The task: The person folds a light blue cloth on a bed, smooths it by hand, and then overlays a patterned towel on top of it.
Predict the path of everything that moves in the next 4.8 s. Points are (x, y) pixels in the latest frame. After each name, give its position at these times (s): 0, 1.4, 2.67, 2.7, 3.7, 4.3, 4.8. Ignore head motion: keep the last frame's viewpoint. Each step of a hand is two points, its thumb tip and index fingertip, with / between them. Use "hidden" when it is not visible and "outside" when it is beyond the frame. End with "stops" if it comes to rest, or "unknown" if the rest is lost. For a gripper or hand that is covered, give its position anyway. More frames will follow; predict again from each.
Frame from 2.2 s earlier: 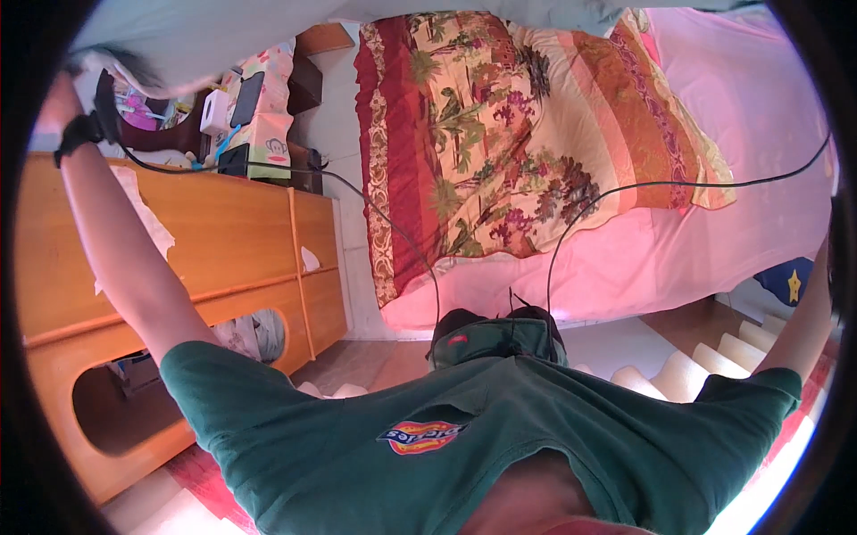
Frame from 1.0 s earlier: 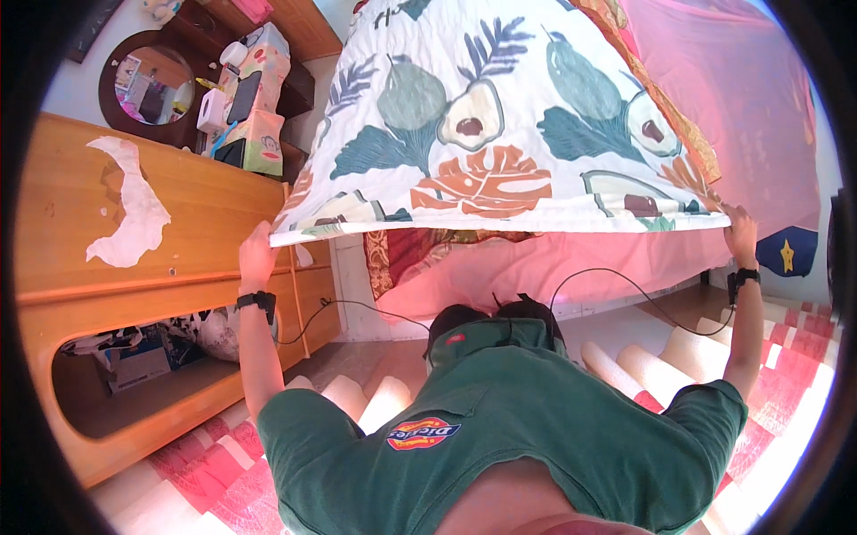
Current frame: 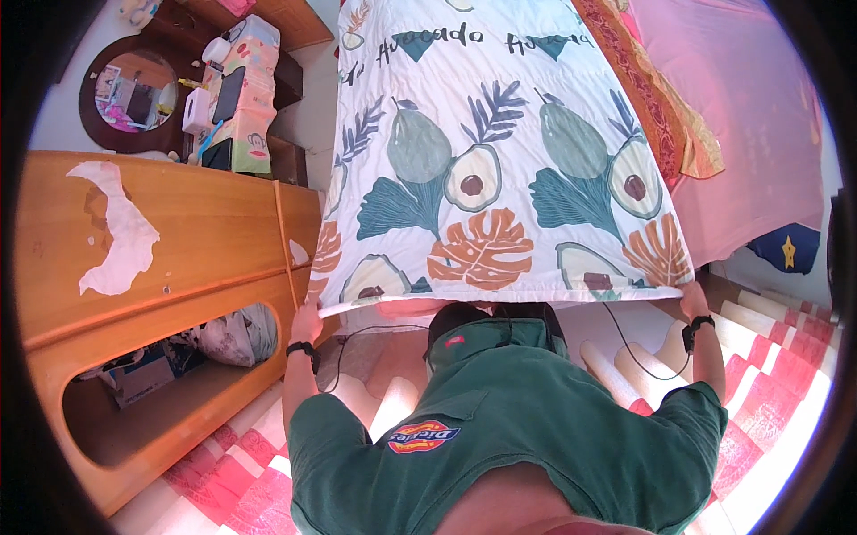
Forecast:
avocado-print quilt with light blue backing: (482, 120) (483, 172) (453, 188) (450, 187) (435, 182) (423, 191) (393, 213)
left hand: (321, 317)/(321, 308) (307, 298)/(303, 305) (400, 296)/(398, 292) (409, 288)/(409, 284) (368, 258)/(365, 264) (371, 289)/(371, 296) (363, 302)/(368, 298)
right hand: (684, 296)/(677, 290) (696, 288)/(705, 273) (535, 264)/(521, 239) (520, 263)/(503, 239) (457, 284)/(437, 270) (428, 282)/(407, 273) (383, 304)/(368, 297)

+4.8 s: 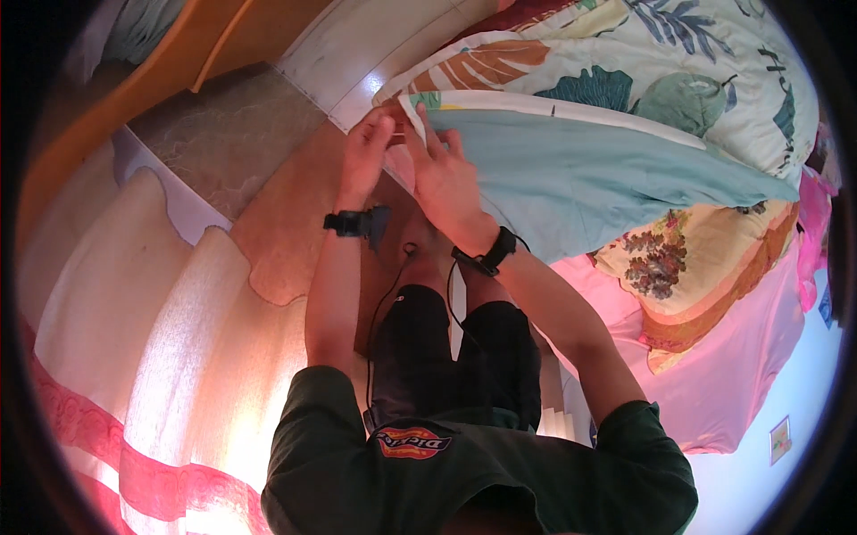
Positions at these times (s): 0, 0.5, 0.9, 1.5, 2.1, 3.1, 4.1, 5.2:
avocado-print quilt with light blue backing: (636, 134) (621, 115) (616, 112) (595, 129) (596, 131) (565, 145) (640, 182) (693, 257)
left hand: (389, 112)/(398, 109) (386, 107)/(387, 115) (380, 100)/(380, 104) (356, 102)/(353, 109) (366, 98)/(364, 105) (337, 106)/(338, 104) (369, 210)/(381, 199) (551, 208)/(523, 196)
right hand: (422, 164)/(415, 127) (450, 142)/(433, 114) (614, 114)/(611, 102) (596, 73)/(591, 66) (600, 78)/(600, 70) (517, 243)/(516, 255) (562, 347)/(556, 336) (604, 355)/(596, 347)

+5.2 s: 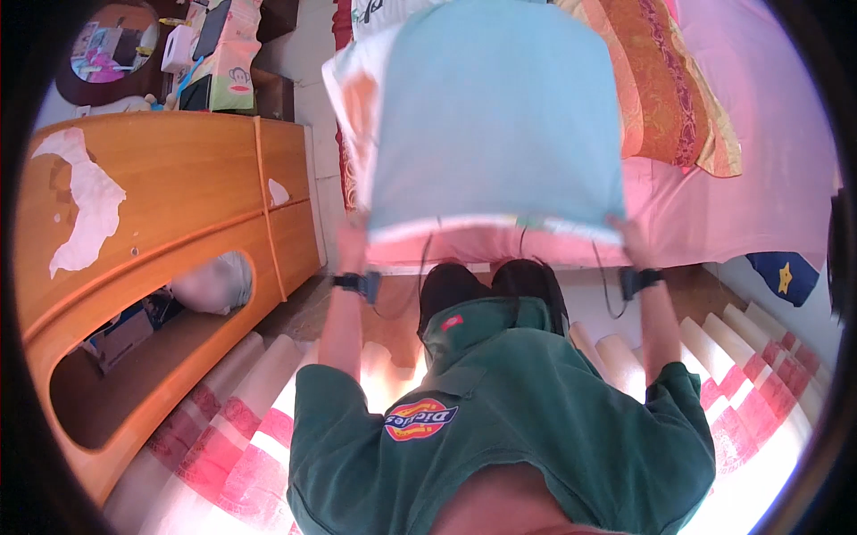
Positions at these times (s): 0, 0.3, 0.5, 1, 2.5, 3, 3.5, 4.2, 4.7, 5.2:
avocado-print quilt with light blue backing: (482, 107) (475, 131) (473, 121) (477, 136) (479, 132) (483, 89) outside (488, 111) (511, 125) (530, 148)
left hand: (359, 220)/(360, 227) (381, 262)/(380, 264) (376, 230)/(376, 231) (354, 230)/(350, 231) (377, 283)/(380, 288) unknown
right hand: (610, 217)/(609, 222) (585, 260)/(586, 261) (591, 226)/(593, 219) (612, 226)/(609, 219) (599, 279)/(591, 270) unknown

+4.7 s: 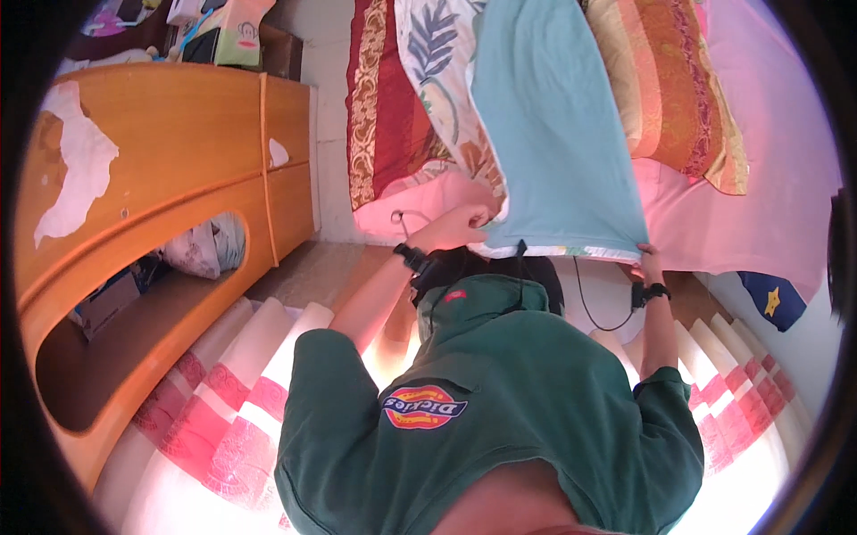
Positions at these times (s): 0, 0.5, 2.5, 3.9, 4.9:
avocado-print quilt with light blue backing: (536, 107) (551, 133) (576, 39) (509, 133) (511, 134)
left hand: (482, 235)/(471, 225) (508, 207)/(514, 204) (471, 145)/(497, 140) (382, 233)/(389, 239) (388, 239)/(389, 236)

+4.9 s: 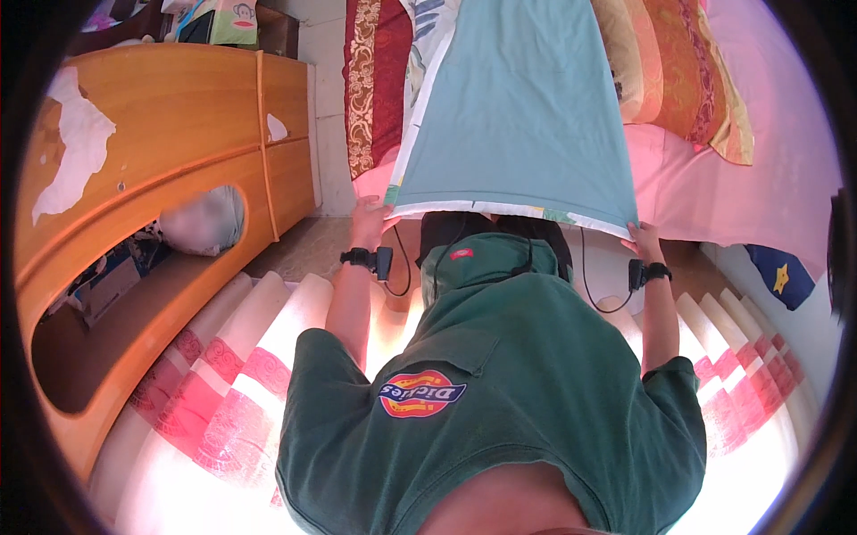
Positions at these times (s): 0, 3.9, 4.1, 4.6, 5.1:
avocado-print quilt with light blue backing: (509, 94) hidden outside (621, 88) (590, 193)

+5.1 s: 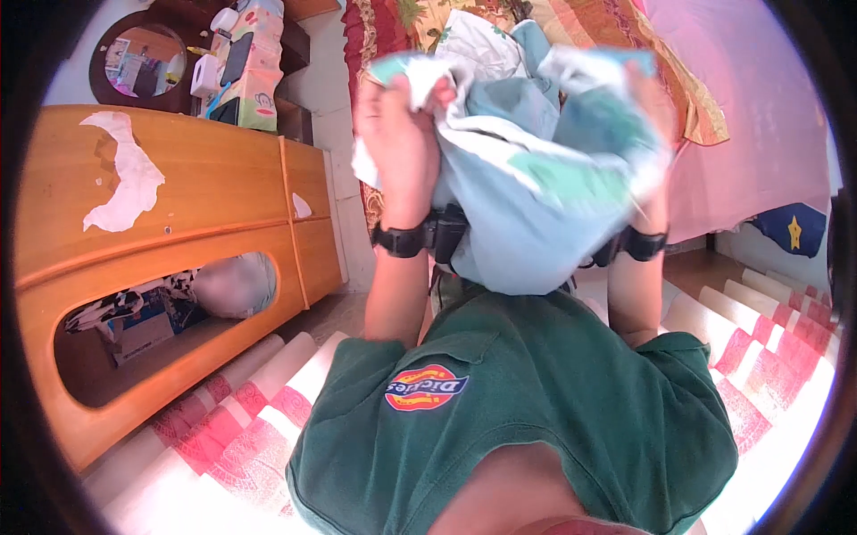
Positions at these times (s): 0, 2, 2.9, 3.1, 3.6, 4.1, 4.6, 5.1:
avocado-print quilt with light blue backing: (522, 154) outside (481, 115) (482, 151) (484, 172) (486, 162) (487, 160) (489, 127)
left hand: (396, 82)/(408, 75) (198, 49)/(209, 16) (424, 226)/(423, 228) (419, 248)/(417, 251) (406, 242)/(400, 242) (435, 180)/(421, 176) (429, 144)/(421, 149) (414, 141)/(412, 146)

